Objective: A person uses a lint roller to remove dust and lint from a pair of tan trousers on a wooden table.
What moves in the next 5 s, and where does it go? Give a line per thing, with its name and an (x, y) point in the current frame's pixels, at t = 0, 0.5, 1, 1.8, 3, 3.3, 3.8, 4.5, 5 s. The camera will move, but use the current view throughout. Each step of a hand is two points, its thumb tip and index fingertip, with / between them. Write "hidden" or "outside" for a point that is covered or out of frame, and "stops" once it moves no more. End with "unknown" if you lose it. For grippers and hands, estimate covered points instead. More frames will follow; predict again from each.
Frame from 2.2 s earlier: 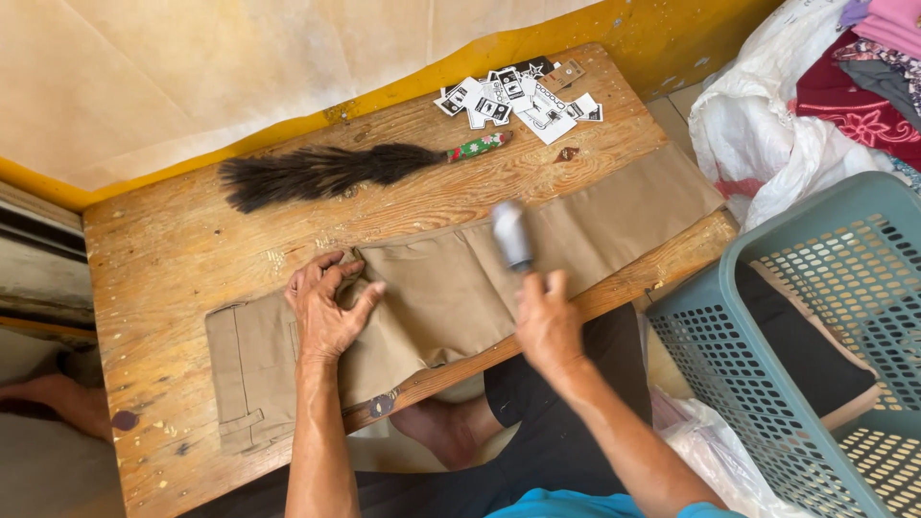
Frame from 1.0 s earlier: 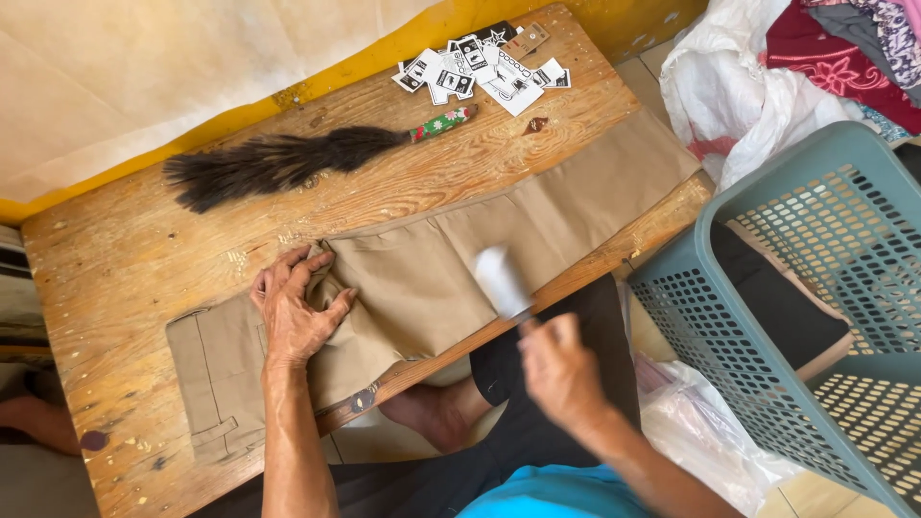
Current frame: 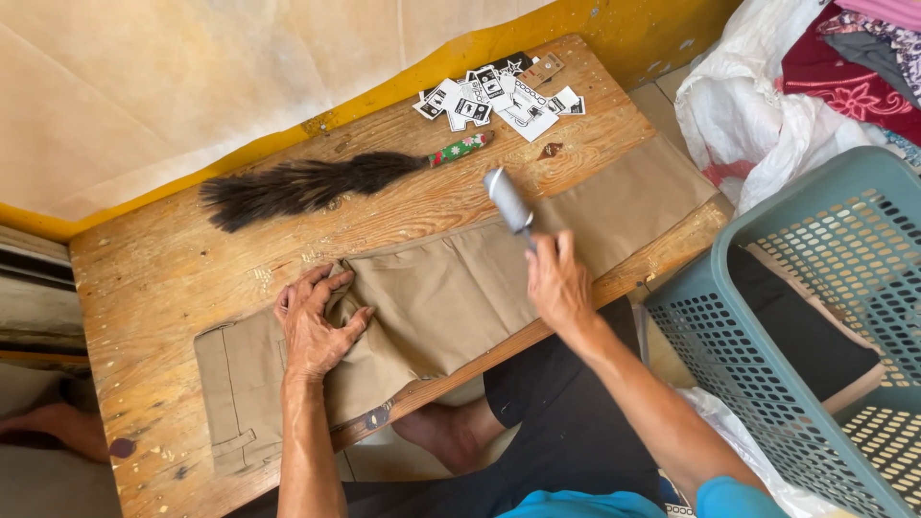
right hand: (530, 256)/(534, 249) (472, 233)/(472, 230) (471, 235)/(473, 236) (471, 233)/(472, 229) (473, 245)/(449, 215) (471, 243)/(447, 213) (472, 243)/(452, 210) (469, 233)/(463, 218) (489, 220)/(488, 207)

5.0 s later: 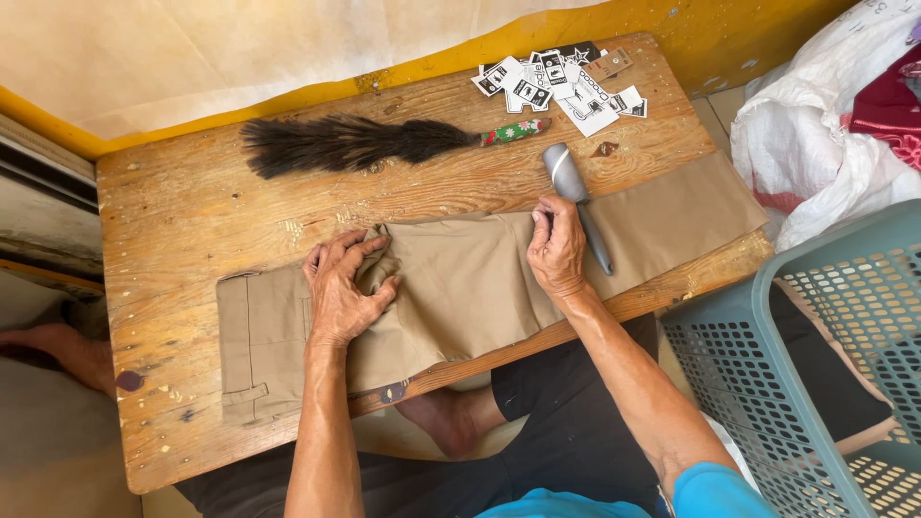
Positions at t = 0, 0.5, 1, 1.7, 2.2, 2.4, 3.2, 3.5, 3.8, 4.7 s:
grey lint roller: (573, 193) (573, 193) (573, 193) (582, 192) (583, 238) (482, 265) (522, 324) (614, 297) (556, 330) (555, 299)
left hand: (398, 284)/(384, 241) (389, 282)/(377, 239) (383, 284)/(378, 240) (382, 285)/(371, 237) (379, 288)/(369, 235) (380, 287)/(369, 235) (380, 282)/(369, 233) (395, 273)/(378, 232) (479, 245)/(443, 199) (464, 247)/(454, 232)
right hand: (540, 211)/(542, 197) (542, 219)/(539, 207) (484, 447)/(445, 450) (590, 234)/(595, 217) (588, 278)/(587, 265) (498, 313)/(491, 293) (539, 369)/(534, 340) (607, 346)/(612, 318) (567, 380)/(569, 352) (543, 349)/(556, 358)

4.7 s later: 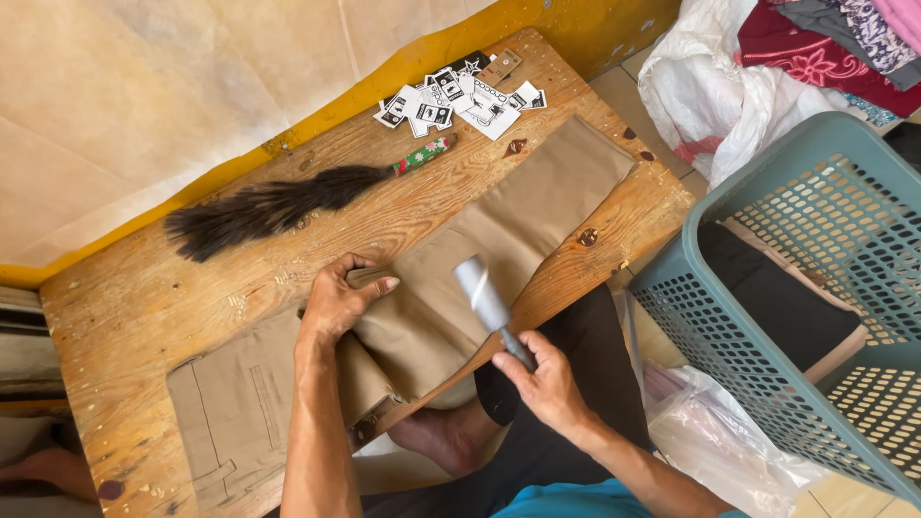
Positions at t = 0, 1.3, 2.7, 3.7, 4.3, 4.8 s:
grey lint roller: (491, 309) (412, 306) (503, 189) (482, 177) (473, 182) (470, 185)
tan trousers: (412, 319) (385, 334) stops
left hand: (396, 282)/(384, 270) (338, 272)/(329, 253) (344, 381)/(327, 347) (325, 315)/(319, 303) (320, 312)/(316, 311) (324, 316)/(310, 310)
right hand: (495, 358)/(511, 363) (422, 374)/(414, 362) (523, 225)/(525, 220) (505, 207)/(510, 202) (506, 208)/(505, 206) (505, 209)/(503, 205)

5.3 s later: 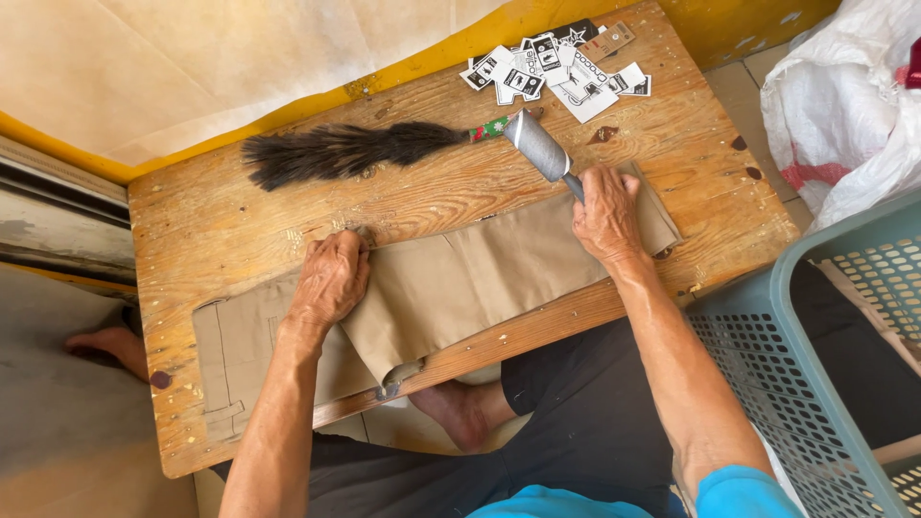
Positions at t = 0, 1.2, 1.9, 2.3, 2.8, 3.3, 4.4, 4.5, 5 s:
grey lint roller: (550, 160) (565, 150) (556, 257) (493, 273) (494, 308) (480, 333) (581, 270) (499, 301) (624, 235)
left hand: (363, 263)/(357, 256) (421, 311)/(404, 243) (415, 334)/(403, 250) (417, 337)/(402, 251) (418, 337)/(401, 245) (418, 344)/(402, 250) (436, 340)/(410, 253) stops
right hand: (582, 202)/(582, 189) (576, 190)/(593, 182) (570, 296)/(568, 288) (515, 316)/(510, 305) (516, 351)/(514, 350) (507, 376)/(500, 366) (598, 322)/(595, 317) (528, 341)/(523, 332) (625, 272)/(631, 272)

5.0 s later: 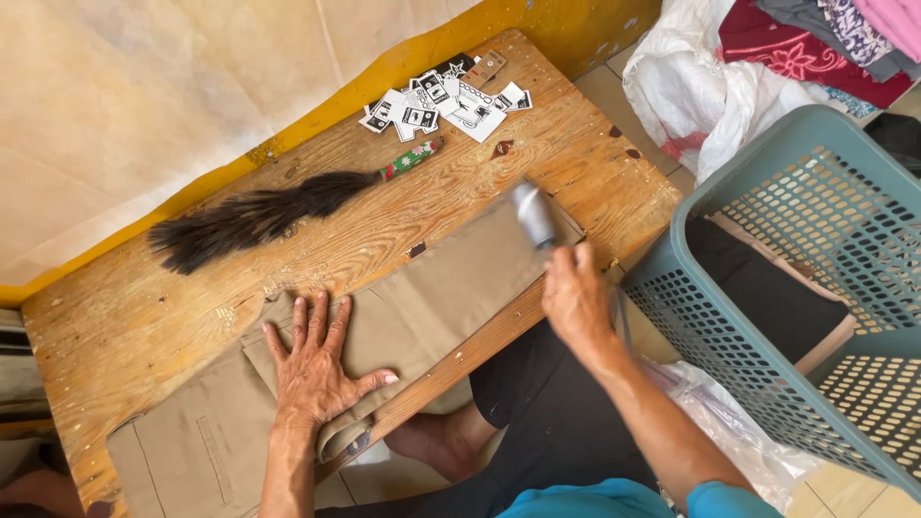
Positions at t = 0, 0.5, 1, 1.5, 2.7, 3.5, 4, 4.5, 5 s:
grey lint roller: (540, 230) (499, 233) (447, 325) (480, 264) (519, 260) (588, 249) (419, 356) (416, 337) (412, 308)
left hand: (394, 375)/(346, 298) (393, 376)/(341, 298) (393, 374)/(341, 296) (395, 375)/(341, 296) (396, 373)/(330, 294) (402, 375)/(334, 297) (399, 391)/(326, 295) (403, 393)/(330, 299) (405, 393)/(332, 301)
right hand: (550, 263)/(556, 262) (515, 260)/(522, 261) (484, 350)/(478, 341) (506, 301)/(509, 301) (543, 290)/(544, 293) (602, 283)/(601, 283) (454, 386)/(446, 367) (452, 370)/(445, 361) (450, 338)/(441, 329)

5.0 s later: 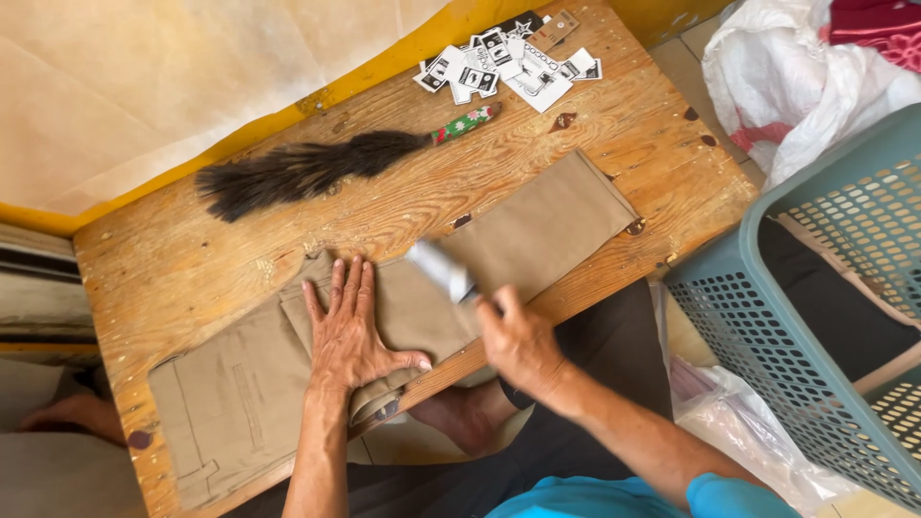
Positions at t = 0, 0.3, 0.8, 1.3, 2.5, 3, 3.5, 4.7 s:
grey lint roller: (453, 282) (614, 185) (550, 262) (489, 331) (444, 202) (484, 144) (556, 170) (510, 226)
tan trousers: (394, 314) (391, 317) (390, 318) (390, 311) (400, 311) (375, 272) (402, 281) (411, 292)
left hand: (438, 367)/(372, 265) (440, 368)/(372, 265) (439, 368)/(372, 267) (439, 364)/(374, 264) (279, 283)/(269, 265) (257, 300)/(244, 287) (334, 380)/(343, 386) (452, 223)/(427, 234)
right hand: (489, 317)/(481, 307) (621, 224)/(620, 225) (571, 307)/(567, 306) (521, 366)/(517, 359) (489, 232)/(484, 221) (514, 191)/(511, 185) (575, 215)/(577, 210) (494, 270)/(494, 256)

